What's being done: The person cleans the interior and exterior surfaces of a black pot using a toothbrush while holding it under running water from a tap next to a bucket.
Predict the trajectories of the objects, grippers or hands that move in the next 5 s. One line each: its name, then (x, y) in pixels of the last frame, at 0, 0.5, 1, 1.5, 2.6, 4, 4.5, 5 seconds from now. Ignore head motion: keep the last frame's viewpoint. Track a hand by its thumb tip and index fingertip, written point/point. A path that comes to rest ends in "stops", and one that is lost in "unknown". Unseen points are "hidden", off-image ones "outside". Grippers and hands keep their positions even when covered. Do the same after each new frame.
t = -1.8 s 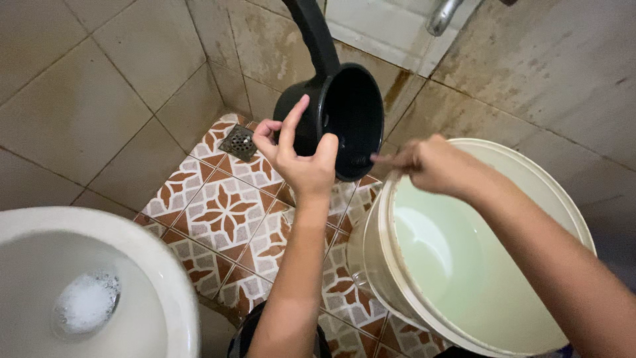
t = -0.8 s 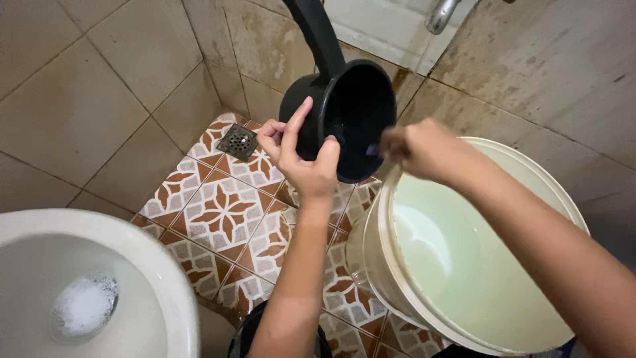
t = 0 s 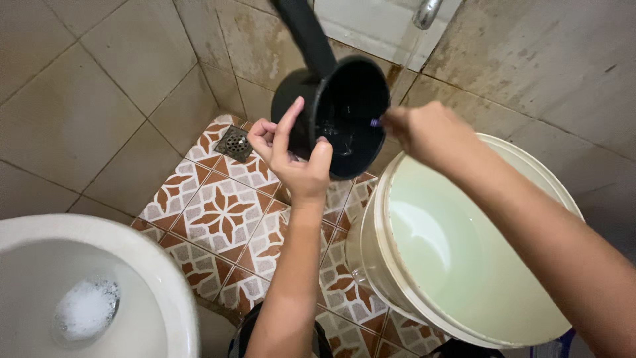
black plastic pot with handle: (334, 114) (335, 116) (333, 113) (336, 116) (327, 119) (335, 110) (342, 143) (344, 148)
purple and black toothbrush: (378, 123) (363, 123) (361, 121) (364, 118) hidden (307, 157) (332, 123) (312, 135)
left hand: (320, 144)/(299, 106) (311, 144)/(286, 105) (305, 144)/(280, 104) (306, 144)/(283, 104) (286, 131)/(297, 121) (323, 147)/(318, 156) (312, 145)/(296, 144) (308, 135)/(302, 124)
right hand: (388, 139)/(380, 131) (381, 137)/(373, 126) (381, 140)/(370, 133) (379, 134)/(364, 119) (359, 139)/(357, 140) (333, 150)/(336, 139) (359, 137)/(364, 112) (343, 120)/(341, 112)

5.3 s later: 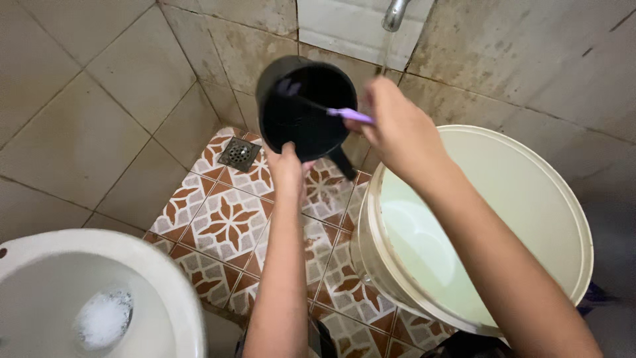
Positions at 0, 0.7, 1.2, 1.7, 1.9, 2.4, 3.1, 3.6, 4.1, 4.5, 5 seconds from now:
black plastic pot with handle: (307, 107) (309, 99) (300, 99) (326, 93) (315, 93) (328, 104) (332, 99) (339, 95) (300, 99) (301, 98) (306, 104)
purple and black toothbrush: (333, 112) (368, 143) (369, 145) (377, 136) (385, 121) (359, 149) (373, 110) (369, 109) (356, 137) (374, 95) (378, 132)
left hand: (293, 142)/(270, 124) (317, 146)/(260, 119) (313, 144)/(252, 122) (334, 142)/(273, 121) (329, 145)/(270, 128) (343, 148)/(282, 127) (344, 152)/(281, 123) (346, 154)/(283, 118) (318, 152)/(250, 128) (312, 152)/(244, 121) (310, 151)/(247, 114)
right hand: (349, 123)/(367, 104) (392, 152)/(370, 136) (396, 151)/(374, 134) (405, 148)/(381, 127) (408, 148)/(385, 129) (392, 156)/(366, 142) (397, 136)/(380, 119) (390, 139)/(377, 118) (388, 150)/(374, 142) (418, 118)/(395, 110) (413, 133)/(404, 133)

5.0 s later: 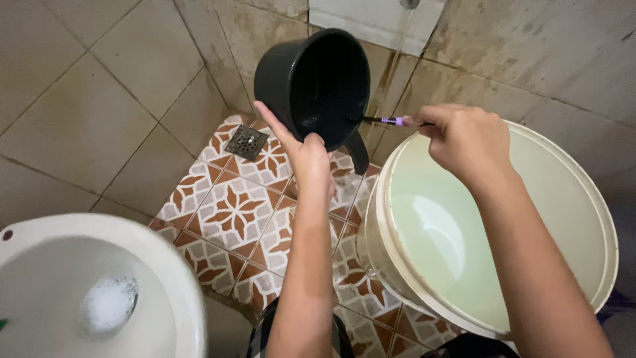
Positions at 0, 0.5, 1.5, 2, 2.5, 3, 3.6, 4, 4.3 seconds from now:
black plastic pot with handle: (314, 87) (328, 87) (345, 127) (328, 123) (337, 135) (330, 142) (330, 153) (339, 132) (338, 138)
purple and black toothbrush: (390, 120) (404, 115) (405, 127) (398, 115) (398, 93) (343, 125) (355, 126) (352, 123) (373, 90)
left hand: (317, 139)/(252, 97) (324, 136)/(265, 88) (313, 148)/(297, 93) (298, 147)/(284, 96) (299, 147)/(287, 112) (294, 144)/(295, 120) (301, 126)/(299, 110) (326, 133)/(302, 94) (289, 94)/(302, 96)
right hand: (427, 121)/(417, 121) (447, 125)/(432, 119) (451, 125)/(429, 115) (439, 135)/(417, 124) (442, 104)/(423, 95) (348, 176)/(365, 142) (355, 161)/(369, 150) (339, 158)/(353, 144) (361, 133)/(375, 124)

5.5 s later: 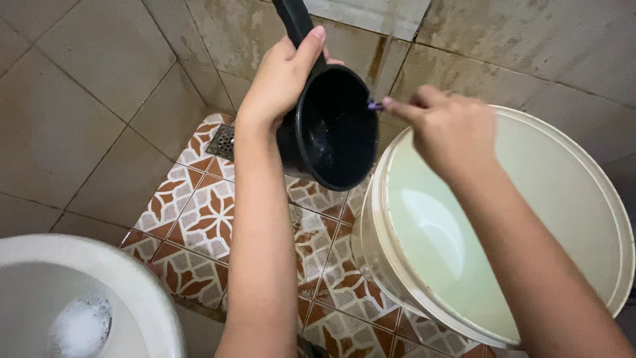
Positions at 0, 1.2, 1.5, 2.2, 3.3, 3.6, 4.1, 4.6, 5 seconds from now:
black plastic pot with handle: (330, 127) (318, 150) (310, 155) (314, 163) (301, 131) (309, 127) (337, 99) (363, 82) (362, 94)
purple and black toothbrush: (374, 105) (350, 160) (347, 126) (360, 111) (383, 119) (387, 103) (369, 88) (346, 128) (350, 141)
left hand: (318, 28)/(322, 55) (304, 44)/(310, 78) (292, 52)/(300, 86) (303, 60)/(308, 96) (260, 11)/(271, 30) (247, 13)/(269, 35) (233, 42)/(267, 48) (235, 74)/(268, 78) (221, 51)/(259, 62)
right hand: (417, 106)/(389, 107) (378, 156)/(369, 156) (386, 129)/(366, 125) (418, 105)/(389, 106) (432, 126)/(404, 121) (432, 119)/(409, 112) (396, 111)/(389, 97) (365, 157)/(348, 137) (374, 154)/(361, 144)

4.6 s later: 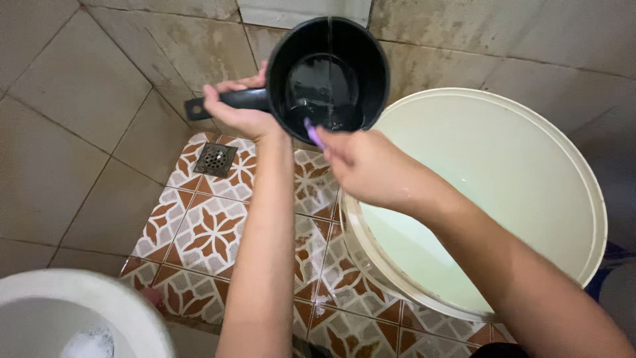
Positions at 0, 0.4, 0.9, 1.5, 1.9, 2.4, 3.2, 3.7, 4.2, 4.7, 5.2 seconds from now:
black plastic pot with handle: (327, 82) (324, 94) (295, 115) (218, 103) (253, 88) (317, 87) (305, 117) (292, 130) (289, 121) (285, 128) (303, 126)
purple and black toothbrush: (310, 128) (318, 140) (318, 155) (346, 115) (360, 68) (397, 51) (412, 45) (406, 47) (370, 43) (356, 51) (371, 50)
left hand: (201, 91)/(234, 90) (179, 71)/(218, 76) (176, 61)/(201, 72) (282, 86)/(264, 88) (80, 94)/(121, 99) (163, 39)/(197, 55) (200, 63)/(236, 82) (227, 75)/(266, 91) (212, 110)/(277, 116) (246, 122)/(277, 124) (261, 117)/(252, 116)
right hand: (332, 154)/(315, 137) (342, 150)/(331, 142) (344, 158)/(329, 152) (363, 125)/(376, 128) (323, 112)/(352, 117) (352, 97)/(375, 87) (358, 101)/(382, 86) (357, 97)/(374, 88) (347, 87)/(355, 85) (330, 97)/(338, 92) (339, 89)/(353, 81)

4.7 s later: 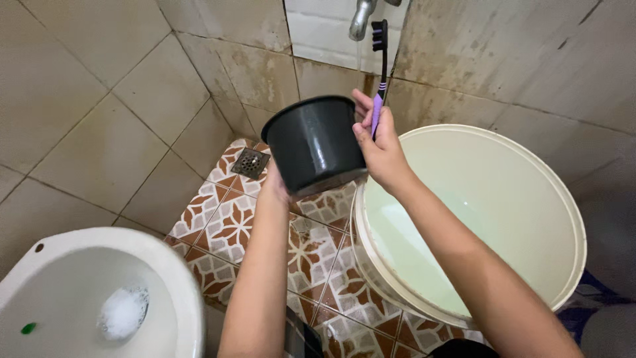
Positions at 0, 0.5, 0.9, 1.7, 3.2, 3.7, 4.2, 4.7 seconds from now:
black plastic pot with handle: (316, 145) (331, 145) (326, 155) (340, 124) (334, 118) (330, 121) (338, 124) (346, 118)
purple and black toothbrush: (382, 91) (395, 89) (383, 88) (366, 123) (375, 131) (353, 154) (387, 112) (371, 143)
left hand: (283, 137)/(308, 142) (298, 134)/(289, 133) (313, 135)/(300, 124) (340, 146)/(322, 128) (308, 120)/(317, 112) (287, 126)/(309, 112) (294, 123)/(313, 113) (320, 112)/(336, 104)
right hand: (357, 124)/(364, 120) (365, 118)/(377, 112) (350, 125)/(365, 117) (369, 145)/(368, 117) (392, 145)/(382, 134) (387, 158)/(370, 148) (405, 134)/(393, 129) (395, 145)/(386, 143)

